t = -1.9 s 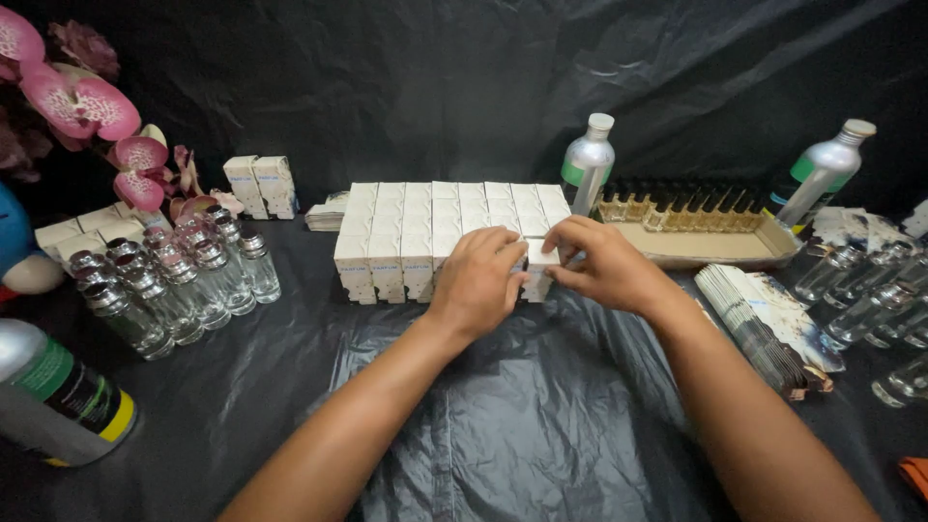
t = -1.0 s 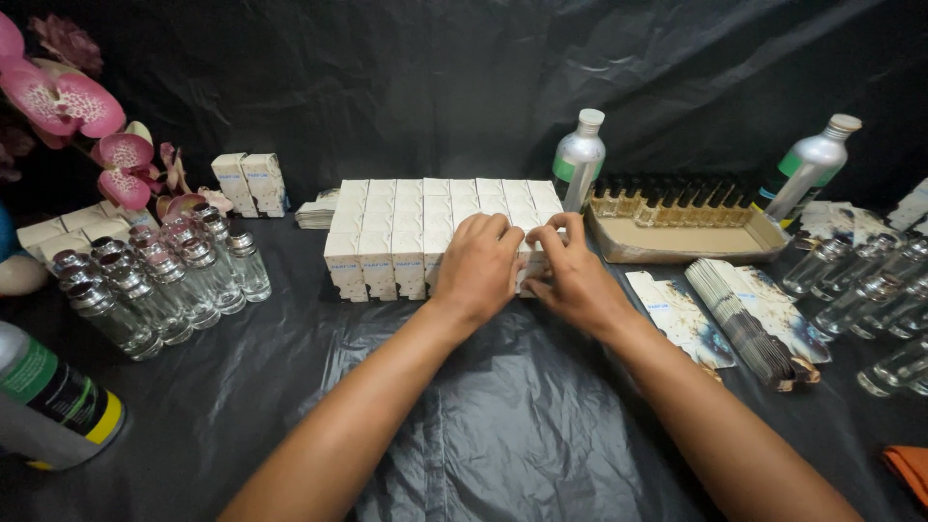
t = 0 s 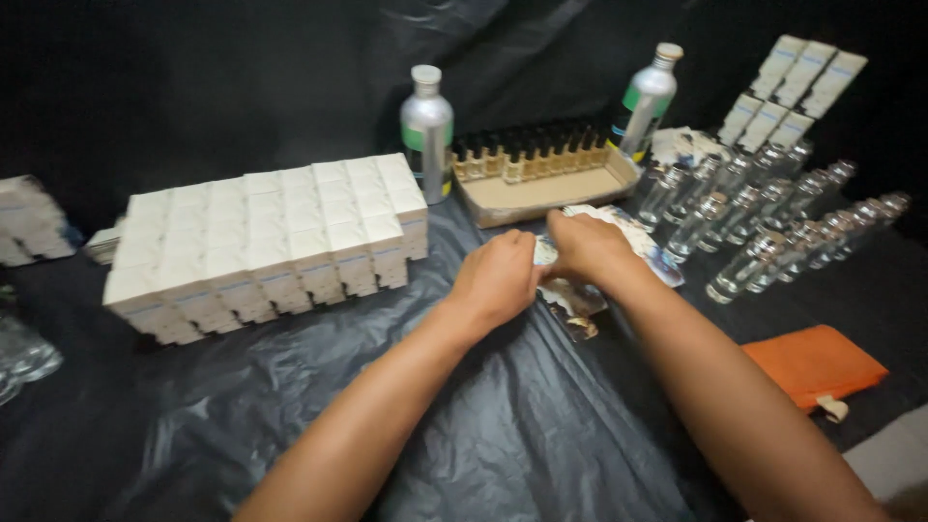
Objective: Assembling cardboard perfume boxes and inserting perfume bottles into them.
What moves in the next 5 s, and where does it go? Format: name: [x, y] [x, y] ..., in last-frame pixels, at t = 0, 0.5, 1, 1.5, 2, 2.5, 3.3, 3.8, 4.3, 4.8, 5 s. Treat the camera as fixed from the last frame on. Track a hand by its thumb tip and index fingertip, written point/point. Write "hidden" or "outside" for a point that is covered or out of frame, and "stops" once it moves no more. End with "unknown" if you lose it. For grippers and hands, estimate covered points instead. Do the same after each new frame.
white and blue patterned perfume box: [566, 286] [571, 288] [560, 234] [325, 252] [46, 330] outside outside outside outside outside outside
left hand: [540, 269]/[526, 257] [542, 245]/[521, 249] [545, 198]/[521, 216] [456, 254]/[434, 207] [330, 222]/[321, 232] [278, 217]/[287, 222] [270, 223]/[279, 227] [271, 217]/[280, 222] [269, 216]/[275, 223] [310, 290]/[293, 246] [325, 312]/[324, 287]
right hand: [536, 279]/[559, 237] [548, 254]/[560, 236] [559, 192]/[564, 182] [437, 208]/[442, 182] [340, 208]/[359, 162] [340, 286]/[334, 207] [332, 275]/[333, 205] [332, 293]/[329, 227] [323, 265]/[326, 199] [338, 291]/[313, 210] [325, 278]/[316, 182]

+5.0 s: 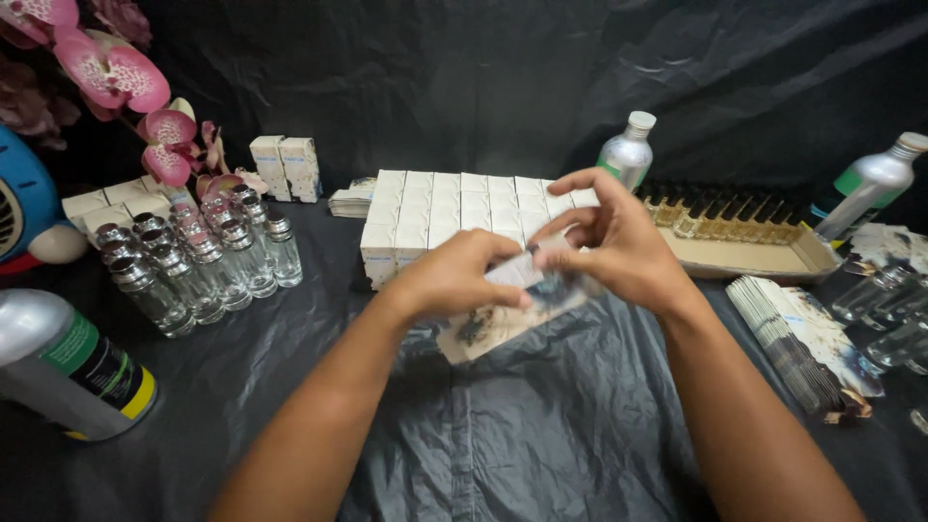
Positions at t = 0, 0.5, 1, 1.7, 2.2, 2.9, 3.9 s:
white and blue patterned perfume box: [516, 299] [508, 258] [506, 254] [507, 257] [494, 247] [491, 245] [508, 258]
left hand: [524, 298]/[522, 277] [533, 224]/[525, 231] [527, 214]/[514, 232] [526, 219]/[514, 238] [507, 205]/[496, 226] [503, 201]/[496, 224] [533, 275]/[509, 223]
right hand: [535, 270]/[550, 190] [537, 225]/[542, 225] [532, 231]/[537, 232] [532, 232]/[539, 232] [520, 296]/[525, 281] [517, 282]/[521, 262] [553, 151]/[535, 165]

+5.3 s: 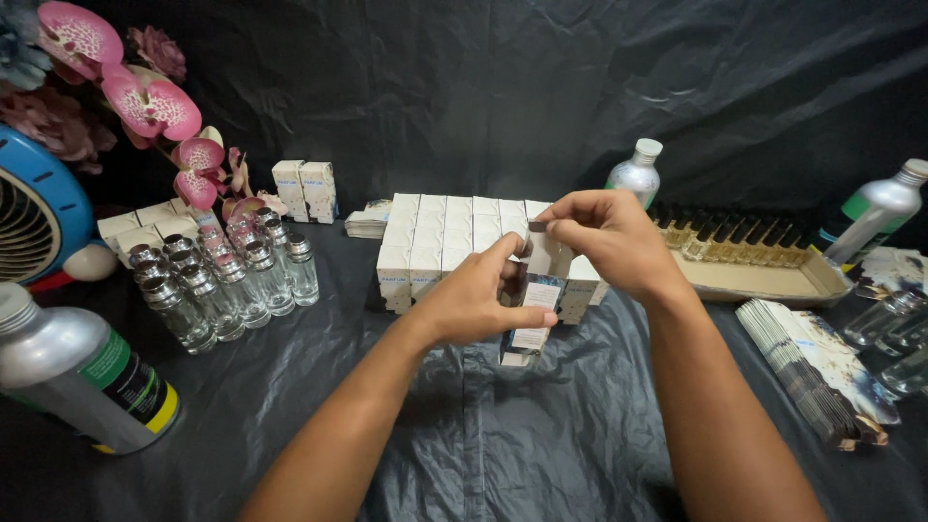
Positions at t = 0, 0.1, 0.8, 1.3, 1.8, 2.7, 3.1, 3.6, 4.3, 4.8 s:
left hand: [556, 321]/[538, 266] [555, 320]/[537, 267] [556, 320]/[540, 265] [556, 320]/[539, 266] [555, 320]/[538, 267] [555, 323]/[538, 269] [555, 324]/[538, 269] [553, 321]/[537, 269] [544, 308]/[521, 211] [548, 309]/[542, 221]
right hand: [547, 229]/[537, 226] [548, 228]/[534, 225] [534, 231]/[534, 229] [541, 231]/[535, 226] [548, 231]/[535, 226] [537, 234]/[533, 233] [533, 236]/[531, 233] [547, 247]/[534, 229] [572, 205]/[557, 194] [547, 237]/[542, 211]

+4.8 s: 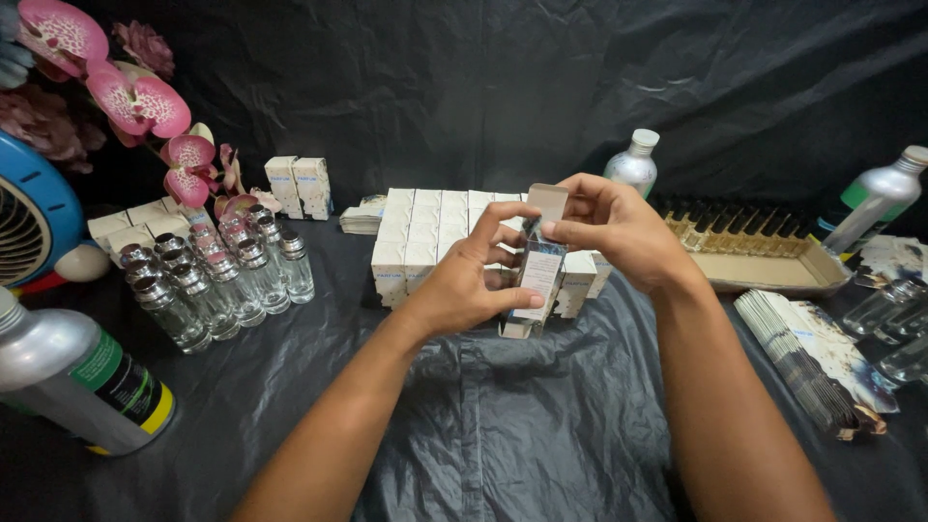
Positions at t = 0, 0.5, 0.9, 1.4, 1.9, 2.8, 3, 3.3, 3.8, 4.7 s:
white and blue patterned perfume box: [534, 276] [531, 276] [529, 276] [529, 276] [527, 278] [537, 249] [550, 240] [622, 267] [676, 287] [682, 292]
small amber perfume bottle with black cap: [693, 236] [693, 236] [693, 236] [693, 236] [693, 236] hidden hidden hidden hidden [717, 236]
left hand: [544, 303]/[536, 214] [540, 292]/[534, 228] [533, 288]/[507, 220] [533, 292]/[520, 217] [533, 288]/[527, 222] [523, 281]/[514, 239] [545, 293]/[525, 240] [626, 310]/[603, 278] [682, 314]/[660, 275] [687, 313]/[671, 277]
right hand: [542, 230]/[537, 204] [548, 208]/[542, 204] [545, 226]/[539, 218] [542, 231]/[539, 221] [543, 241]/[539, 231] [561, 242]/[571, 154] [574, 262]/[586, 162] [649, 284]/[642, 198] [726, 223]/[724, 215] [717, 227]/[713, 222]

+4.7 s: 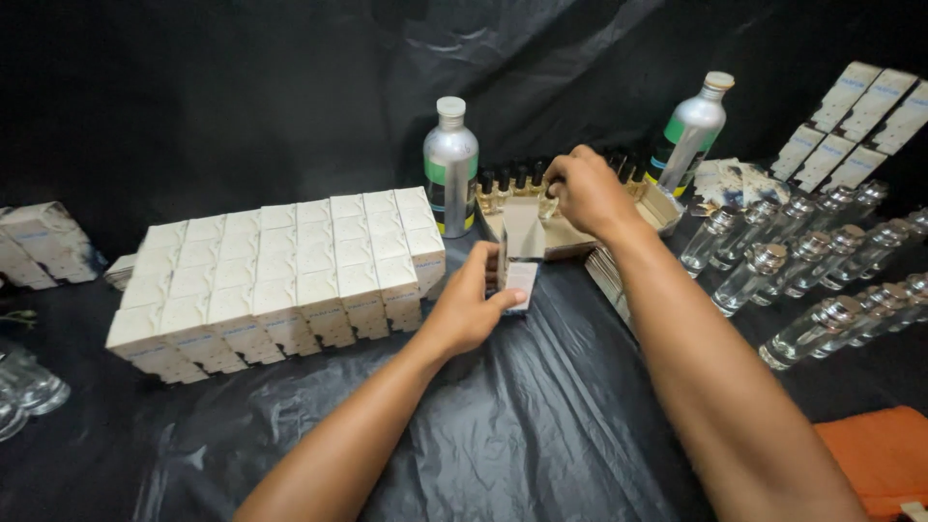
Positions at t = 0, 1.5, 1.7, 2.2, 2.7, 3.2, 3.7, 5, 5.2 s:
white and blue patterned perfume box: [519, 271] [316, 377] [316, 379] [295, 386] [306, 387] [305, 394] [301, 401] [310, 395] [312, 394]
left hand: [526, 294]/[508, 256] [334, 397]/[311, 350] [334, 398]/[310, 354] [320, 396]/[271, 334] [321, 404]/[278, 335] [320, 404]/[317, 348] [316, 410]/[316, 357] stops
right hand: [553, 188]/[549, 183] [294, 362]/[302, 348] [299, 365]/[301, 357] [307, 338]/[295, 327] [306, 361]/[309, 310] [324, 313]/[320, 275] [275, 316]/[277, 315] [290, 314]/[291, 311] [312, 310]/[303, 305]

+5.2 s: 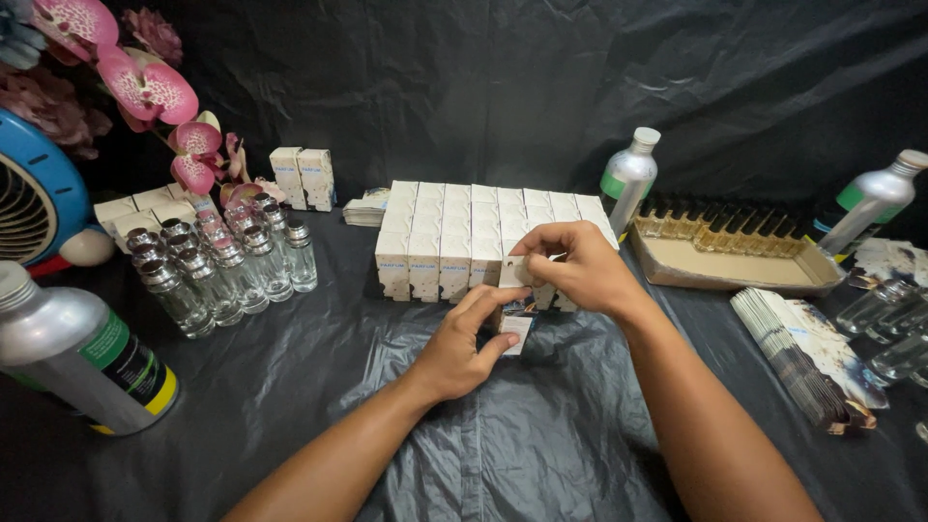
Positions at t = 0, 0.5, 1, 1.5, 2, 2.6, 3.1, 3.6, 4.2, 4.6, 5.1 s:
left hand: [516, 337]/[526, 296] [517, 336]/[527, 296] [515, 338]/[525, 298] [516, 337]/[526, 297] [517, 336]/[527, 296] [517, 337]/[527, 296] [515, 336]/[528, 294] [515, 334]/[506, 300] [515, 335]/[496, 295] [510, 329]/[502, 294] [527, 345]/[510, 297]
right hand: [527, 261]/[519, 257] [527, 263]/[517, 260] [530, 262]/[517, 256] [526, 265]/[517, 261] [520, 261]/[513, 258] [526, 263]/[516, 259] [526, 270]/[517, 257] [519, 301]/[518, 287] [518, 312]/[521, 302] [539, 324]/[505, 303] [548, 331]/[525, 291]

